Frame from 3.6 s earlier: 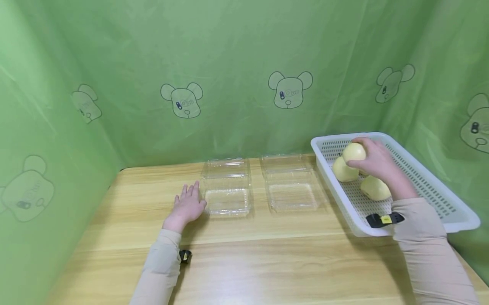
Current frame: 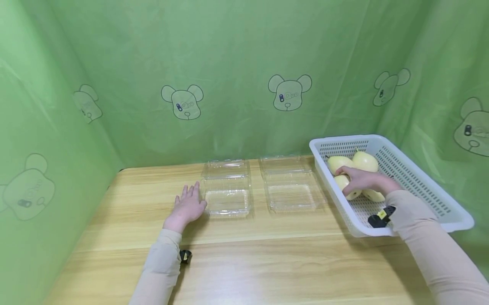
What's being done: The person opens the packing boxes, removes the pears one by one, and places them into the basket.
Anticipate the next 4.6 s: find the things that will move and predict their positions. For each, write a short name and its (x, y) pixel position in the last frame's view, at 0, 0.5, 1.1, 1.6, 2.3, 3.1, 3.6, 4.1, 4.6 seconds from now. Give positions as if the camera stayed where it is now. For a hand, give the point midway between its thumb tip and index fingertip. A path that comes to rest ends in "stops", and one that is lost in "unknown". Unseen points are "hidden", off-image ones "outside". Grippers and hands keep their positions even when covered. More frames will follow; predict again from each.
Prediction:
right hand: (349, 185) (351, 183) (353, 180) (355, 177) (356, 173) (358, 157) (353, 154) (343, 154) (328, 154)

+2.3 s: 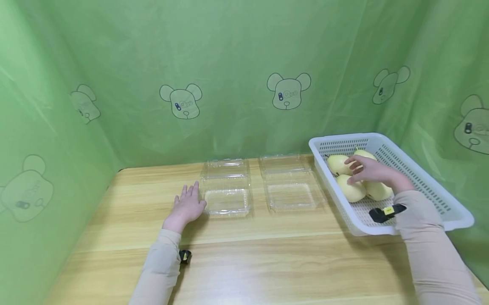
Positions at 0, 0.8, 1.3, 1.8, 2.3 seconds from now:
right hand: (356, 171) (358, 156) (352, 153) (342, 153) (327, 153)

